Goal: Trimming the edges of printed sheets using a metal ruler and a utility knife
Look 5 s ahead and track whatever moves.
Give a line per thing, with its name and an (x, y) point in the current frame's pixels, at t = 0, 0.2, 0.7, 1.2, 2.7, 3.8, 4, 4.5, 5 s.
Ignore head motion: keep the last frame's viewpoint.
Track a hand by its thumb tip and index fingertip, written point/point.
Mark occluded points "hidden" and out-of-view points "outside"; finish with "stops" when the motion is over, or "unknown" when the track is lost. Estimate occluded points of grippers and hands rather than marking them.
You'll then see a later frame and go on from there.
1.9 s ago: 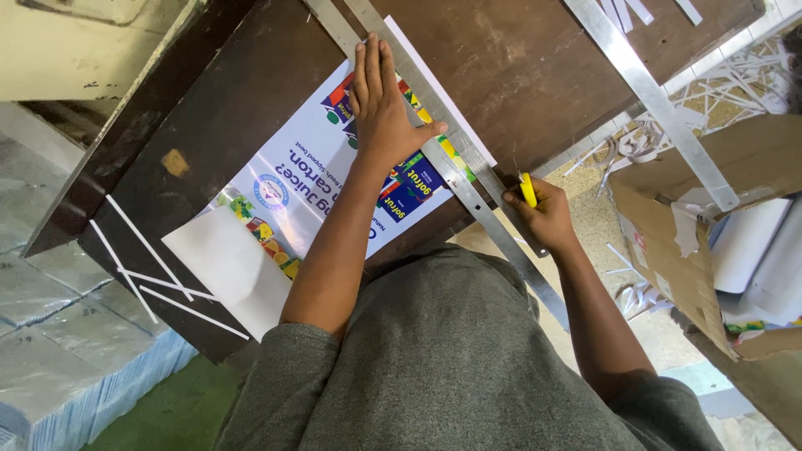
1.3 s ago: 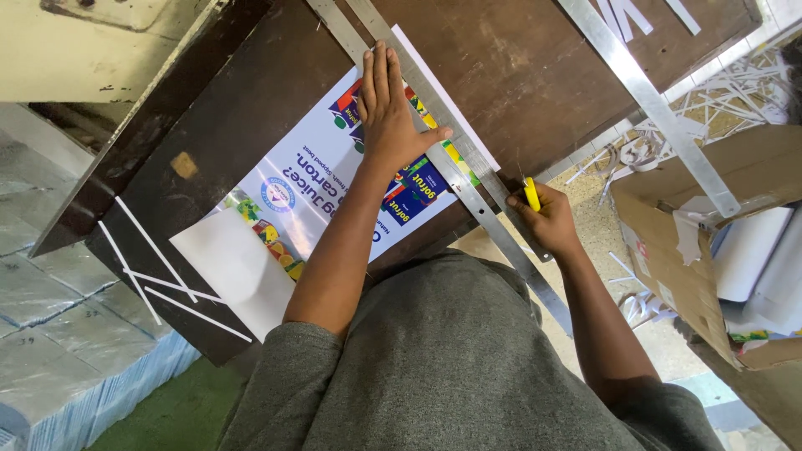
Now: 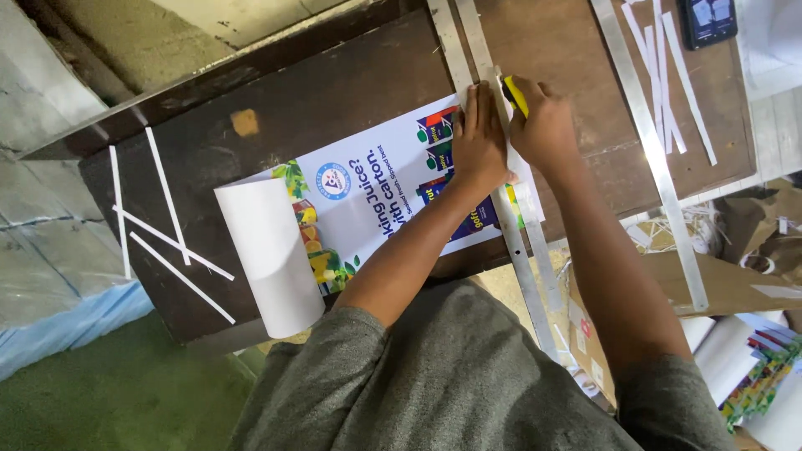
yellow utility knife: (515, 95) (514, 96) (517, 105) (537, 182) (567, 242) (391, 345) (381, 339) (370, 313) (385, 303)
short steel ruler: (508, 148) (508, 149) (510, 153) (507, 159) (526, 147) (364, 226) (346, 225) (316, 239) (324, 242)
printed juice poster sheet: (370, 200) (371, 200) (370, 198) (369, 198) (371, 203) (332, 230) (337, 230) (347, 230) (349, 227)
left hand: (515, 179)/(493, 91) (516, 178)/(492, 89) (515, 177)/(490, 88) (512, 173)/(488, 90) (343, 222)/(296, 189) (295, 229)/(282, 201) (297, 225)/(276, 199) (316, 237)/(284, 192) (319, 235)/(284, 190)
right hand: (525, 113)/(512, 75) (523, 114)/(511, 79) (525, 126)/(513, 93) (547, 201)/(533, 169) (561, 253)/(575, 237) (391, 334)/(397, 326) (376, 330)/(388, 324) (352, 313)/(366, 315) (356, 309)/(367, 306)

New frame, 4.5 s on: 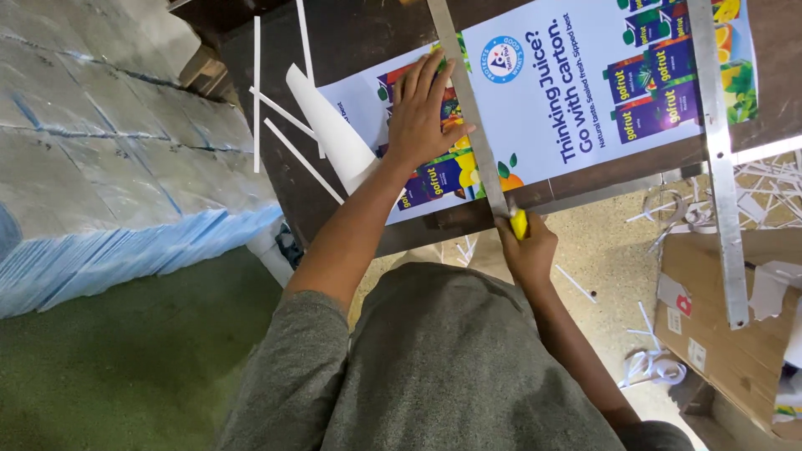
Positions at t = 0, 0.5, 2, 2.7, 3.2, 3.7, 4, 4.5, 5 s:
yellow utility knife: (519, 223) (536, 213) (524, 212) (524, 211) (529, 136) (479, 41) (477, 47) (479, 50) (496, 128)
short steel ruler: (474, 128) (480, 134) (481, 141) (481, 144) (478, 131) (480, 121) (479, 117) (481, 123) (479, 124)
printed juice poster sheet: (520, 110) (521, 108) (522, 111) (523, 113) (522, 106) (513, 97) (514, 95) (514, 100) (399, 130)
left hand: (478, 122)/(452, 62) (479, 122)/(453, 59) (480, 123)/(454, 55) (480, 131)/(454, 54) (479, 142)/(452, 48) stops
right hand: (498, 221)/(512, 226) (500, 219)/(511, 218) (497, 213)/(506, 221) (497, 214)/(506, 215) (528, 159)/(535, 137) (489, 60)/(479, 22) (485, 64)/(475, 27) (486, 65)/(477, 29) (502, 145)/(493, 110)

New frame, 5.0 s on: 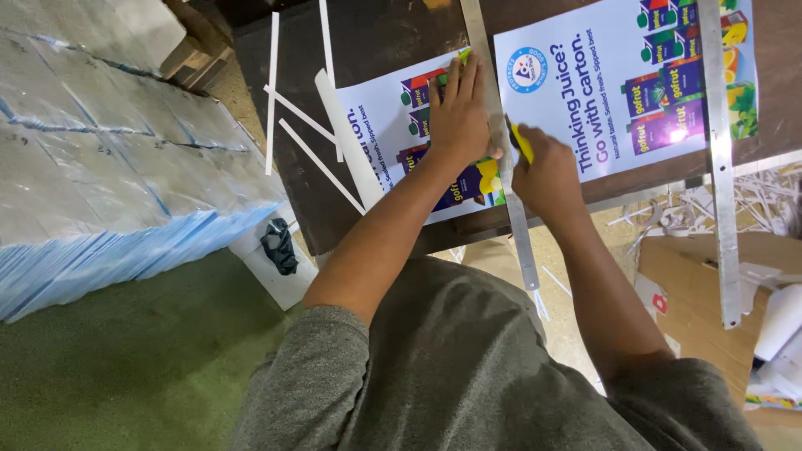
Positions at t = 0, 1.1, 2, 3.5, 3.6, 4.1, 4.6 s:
yellow utility knife: (523, 144) (516, 230) outside outside outside (770, 433) (762, 433)
short steel ruler: (500, 138) (490, 106) outside outside stops
printed juice poster sheet: (420, 140) (400, 139) (540, 57) (592, 41) (612, 58) (795, 306) outside
printed juice poster piece: (623, 88) (623, 88) (623, 88) (709, 80) (726, 96) outside outside
left hand: (499, 155)/(481, 62) (331, 187)/(323, 188) (542, 125)/(525, 119) (713, 88)/(693, 74) (713, 88)/(693, 74) outside outside
right hand: (529, 160)/(521, 126) (519, 237)/(533, 230) outside outside outside (769, 423)/(756, 433) (757, 423)/(749, 438)

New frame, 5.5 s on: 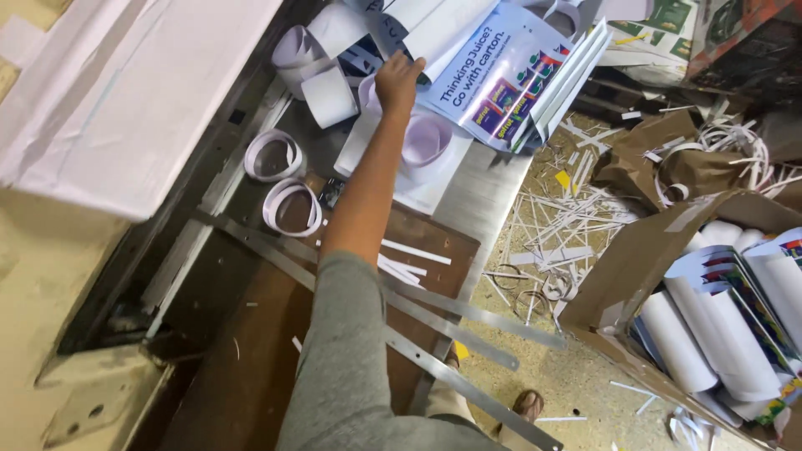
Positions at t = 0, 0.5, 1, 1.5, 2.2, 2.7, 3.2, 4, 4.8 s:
yellow utility knife: hidden hidden (633, 442) outside outside outside outside (353, 416) (363, 373)
curled juice poster sheet: (432, 28) outside (220, 298) outside outside outside outside outside outside
left hand: (424, 61)/(403, 62) (441, 6)/(432, 8) (149, 367)/(143, 347) outside outside outside outside outside (349, 439)/(304, 415)

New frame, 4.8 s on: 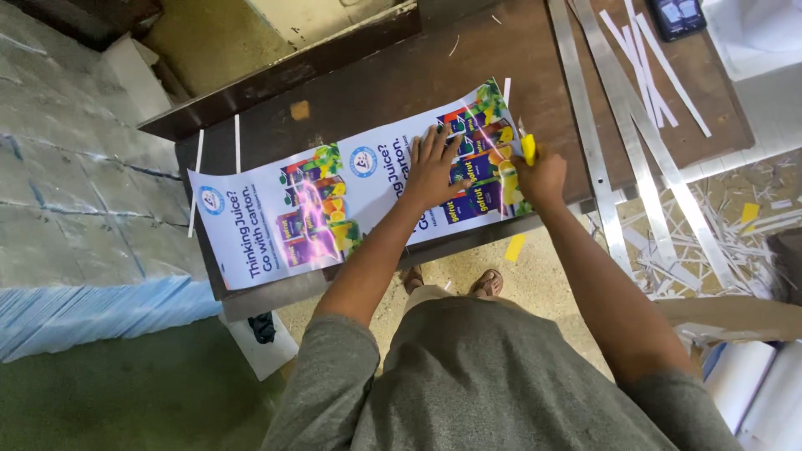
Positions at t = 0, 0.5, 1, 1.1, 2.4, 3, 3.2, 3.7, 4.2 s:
yellow utility knife: (528, 148) (617, 196) (618, 219) (647, 210) (476, 317) (377, 274) (392, 272) (392, 263) (387, 262)
short steel ruler: (623, 125) (614, 114) (619, 110) (617, 111) (433, 189) (350, 199) (352, 202) stops
left hand: (475, 183)/(459, 135) (494, 232)/(481, 174) (516, 212)/(495, 160) (511, 214)/(486, 160) (336, 193)/(336, 173) (342, 197)/(326, 162) (347, 200)/(321, 157) stops
right hand: (508, 160)/(522, 157) (595, 203)/(622, 204) (599, 215)/(629, 222) (631, 206)/(653, 215) (468, 321)/(476, 289) (362, 280)/(380, 277) (372, 276)/(379, 276) (372, 267)/(380, 262) (368, 266)/(374, 260)

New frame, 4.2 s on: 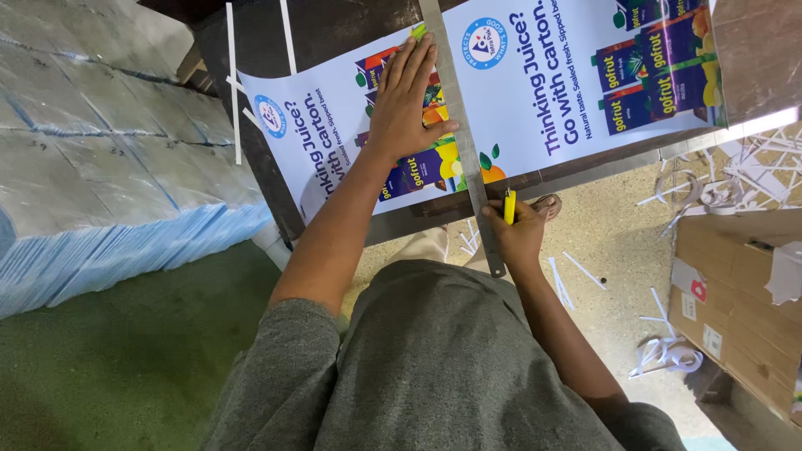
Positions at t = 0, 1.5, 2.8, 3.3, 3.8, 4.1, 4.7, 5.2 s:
yellow utility knife: (510, 205) (511, 204) (483, 49) (458, 33) (456, 45) (480, 149) (502, 219) (517, 228)
short steel ruler: (462, 128) (462, 130) (461, 113) (457, 97) (456, 100) (457, 108) (448, 96) (465, 50)
curled juice poster sheet: (474, 106) (471, 110) (473, 104) (472, 96) (469, 96) (359, 134) (355, 129) (331, 130)
left hand: (464, 122)/(435, 48) (463, 117)/(436, 45) (468, 149)/(435, 39) (466, 148)/(435, 38) (467, 142)/(436, 35) (467, 145)/(432, 35) (436, 133)/(391, 59) (260, 173)/(247, 176)
right hand: (484, 210)/(490, 201) (484, 206)/(490, 205) (486, 70)/(490, 29) (467, 52)/(457, 7) (466, 74)/(455, 32) (484, 164)/(476, 130) (483, 230)/(507, 215) (515, 242)/(527, 215)

